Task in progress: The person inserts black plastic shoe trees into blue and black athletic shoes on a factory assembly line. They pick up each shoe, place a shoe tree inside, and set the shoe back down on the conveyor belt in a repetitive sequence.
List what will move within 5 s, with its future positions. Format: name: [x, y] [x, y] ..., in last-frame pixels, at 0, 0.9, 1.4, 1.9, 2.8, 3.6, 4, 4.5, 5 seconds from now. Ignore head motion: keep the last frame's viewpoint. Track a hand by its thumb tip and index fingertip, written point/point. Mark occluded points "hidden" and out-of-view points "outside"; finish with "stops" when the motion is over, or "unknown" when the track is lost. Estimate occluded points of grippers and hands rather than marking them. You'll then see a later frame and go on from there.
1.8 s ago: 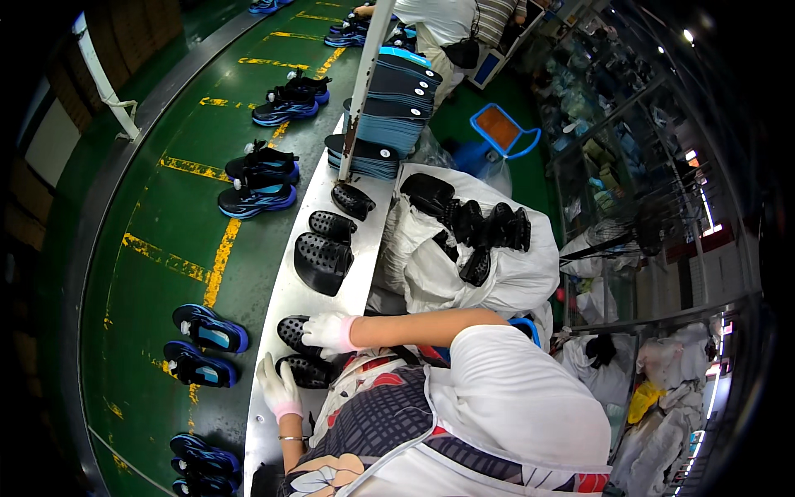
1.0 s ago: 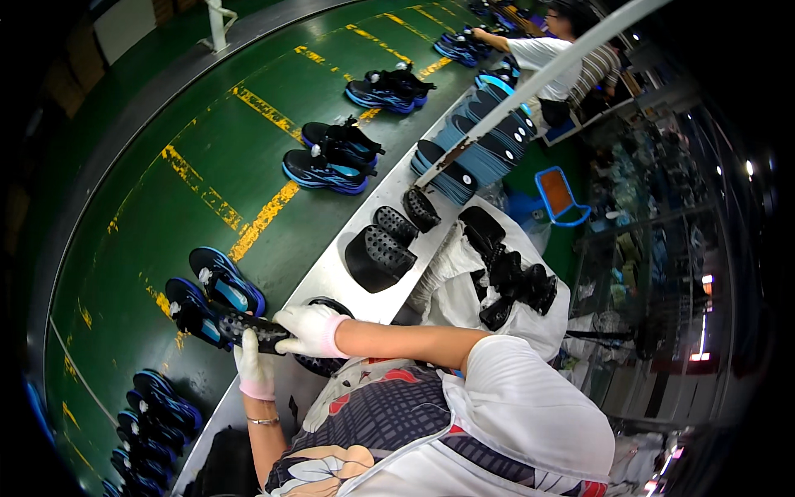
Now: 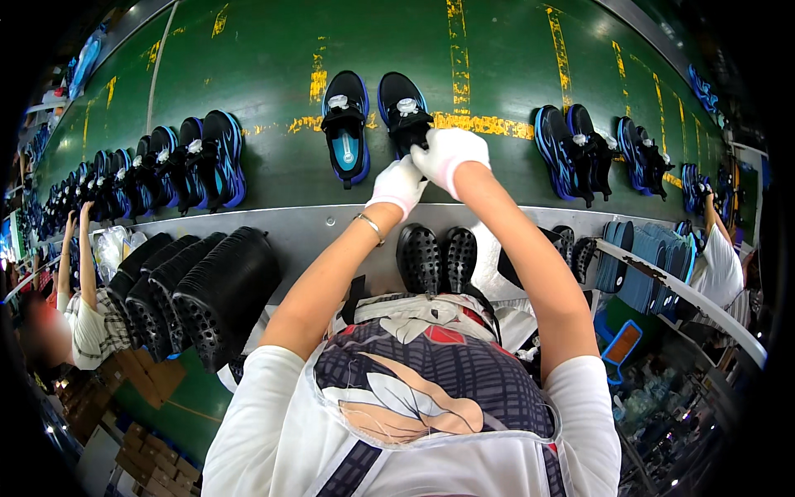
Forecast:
black and blue athletic shoe: [405, 117] [398, 120] [404, 123] [388, 128] [382, 121] stops
black and blue athletic shoe: [559, 153] [559, 153] [556, 155] [480, 128] [447, 119] [447, 119] [447, 119] [429, 108] [421, 106]
black and blue athletic shoe: [590, 149] [590, 149] [587, 148] [518, 118] [474, 109] stops
black perforated plastic shoe tree: [420, 260] [420, 260] [420, 260] [420, 260] [446, 243] [430, 235] [431, 221] [447, 150] hidden
left hand: [425, 179]/[416, 173] [412, 183]/[409, 178] [409, 163]/[397, 149] [383, 132]/[372, 99] [414, 193]/[414, 171] [431, 202]/[438, 207] [434, 175]/[438, 177] [440, 177]/[439, 155] [444, 167]/[435, 166]
right hand: [419, 150]/[434, 155] [398, 119]/[399, 129] [587, 165]/[595, 167] [506, 130]/[515, 138] [443, 285]/[450, 263] [447, 287]/[459, 261] [446, 248]/[454, 224] [467, 171]/[482, 175] [435, 131]/[439, 132]

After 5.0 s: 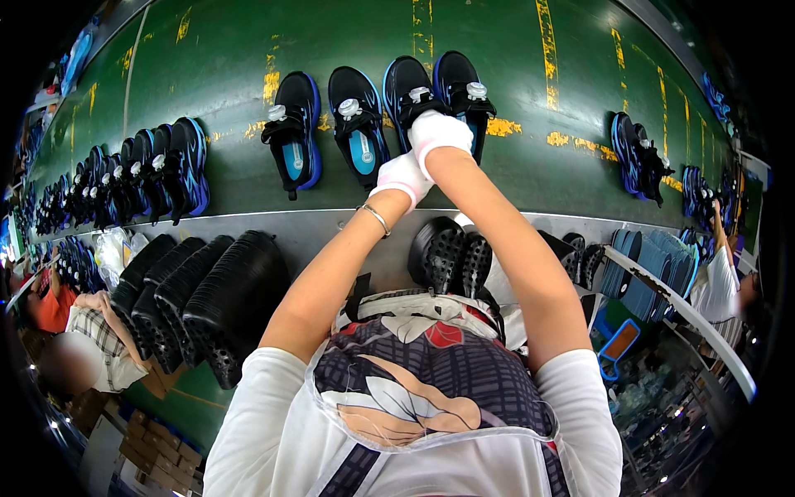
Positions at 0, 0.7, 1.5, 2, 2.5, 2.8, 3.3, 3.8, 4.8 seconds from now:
black and blue athletic shoe: [410, 106] [414, 109] [411, 127] stops
black and blue athletic shoe: [462, 102] [462, 102] [462, 102] [462, 102] [462, 102] [456, 102] [453, 105] [446, 105] [429, 106]
black perforated plastic shoe tree: [475, 265] [475, 265] [490, 268] [489, 256] [478, 182] [487, 163] [467, 130] hidden hidden
left hand: [434, 169]/[425, 167] [434, 170]/[422, 157] [458, 227]/[458, 210] [492, 225]/[497, 241] [472, 173]/[476, 168] [470, 171]/[458, 154] [459, 166]/[447, 154] [448, 164]/[441, 156] [445, 162]/[431, 156]
right hand: [424, 133]/[429, 132] [415, 131]/[422, 127] [479, 296]/[488, 276] [489, 292]/[504, 265] [477, 215]/[495, 207] [489, 182]/[501, 192] [465, 134]/[479, 148] [442, 125]/[442, 125] [643, 176]/[650, 181]

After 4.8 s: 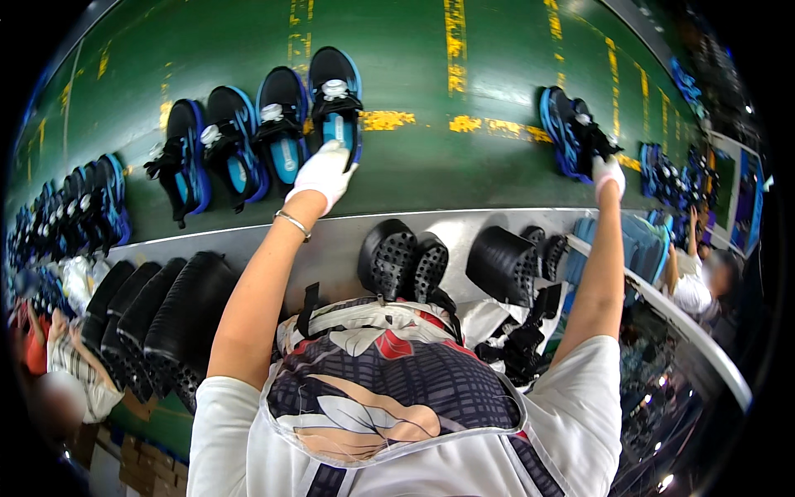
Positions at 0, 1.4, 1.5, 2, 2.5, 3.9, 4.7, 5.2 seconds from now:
black and blue athletic shoe: [335, 106] [328, 104] [325, 112] [298, 113] stops
black and blue athletic shoe: [565, 133] [402, 123] [402, 123] [402, 123] [395, 98] [382, 95] [368, 103] [368, 103]
black and blue athletic shoe: [594, 137] [442, 132] stops
black perforated plastic shoe tree: [394, 263] [403, 264] [406, 269] [382, 236] [411, 156] hidden hidden hidden
black perforated plastic shoe tree: [430, 270] [430, 270] [430, 270] [430, 270] [430, 270] [430, 270] [456, 272] [441, 244]
left hand: [357, 163]/[344, 158] [346, 163]/[338, 143] [349, 173]/[338, 148] [374, 169]/[390, 189] [387, 145]/[384, 137] [383, 155]/[385, 149] [411, 197]/[412, 171] [438, 202]/[452, 217]
right hand: [597, 155]/[606, 160] [395, 293]/[406, 260] [400, 297]/[412, 265] [388, 272]/[406, 236] [416, 178]/[441, 186] [384, 107]/[393, 108] [444, 299]/[456, 277] [442, 273]/[459, 240]

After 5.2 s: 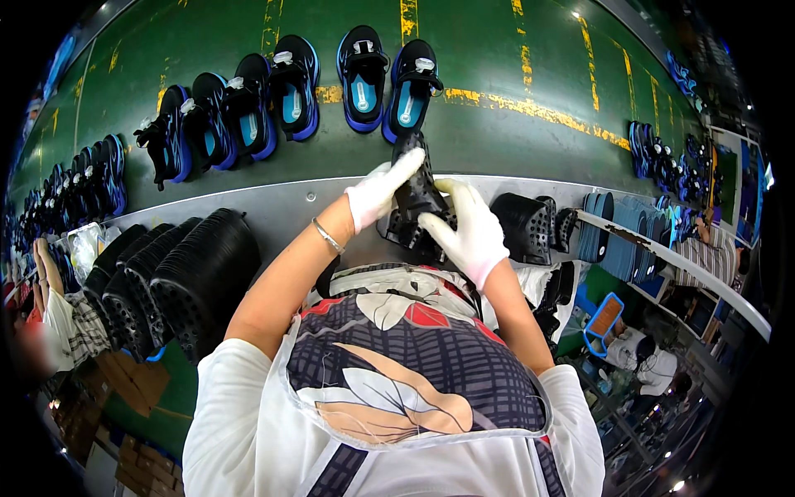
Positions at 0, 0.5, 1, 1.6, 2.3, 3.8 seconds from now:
black and blue athletic shoe: [411, 91] [411, 91] [409, 81] [412, 81] [402, 84] [380, 128]
black perforated plastic shoe tree: [417, 181] [411, 136] [422, 100] hidden hidden hidden
left hand: [418, 153]/[435, 172] [412, 137]/[404, 137] [424, 144]/[420, 134] [423, 140]/[416, 141] [401, 141]/[395, 130] [352, 339]/[351, 334]
right hand: [425, 220]/[440, 188] [418, 166]/[438, 175] [421, 106]/[438, 116] [407, 94]/[407, 93] [404, 104]/[404, 105] [434, 203]/[439, 187]

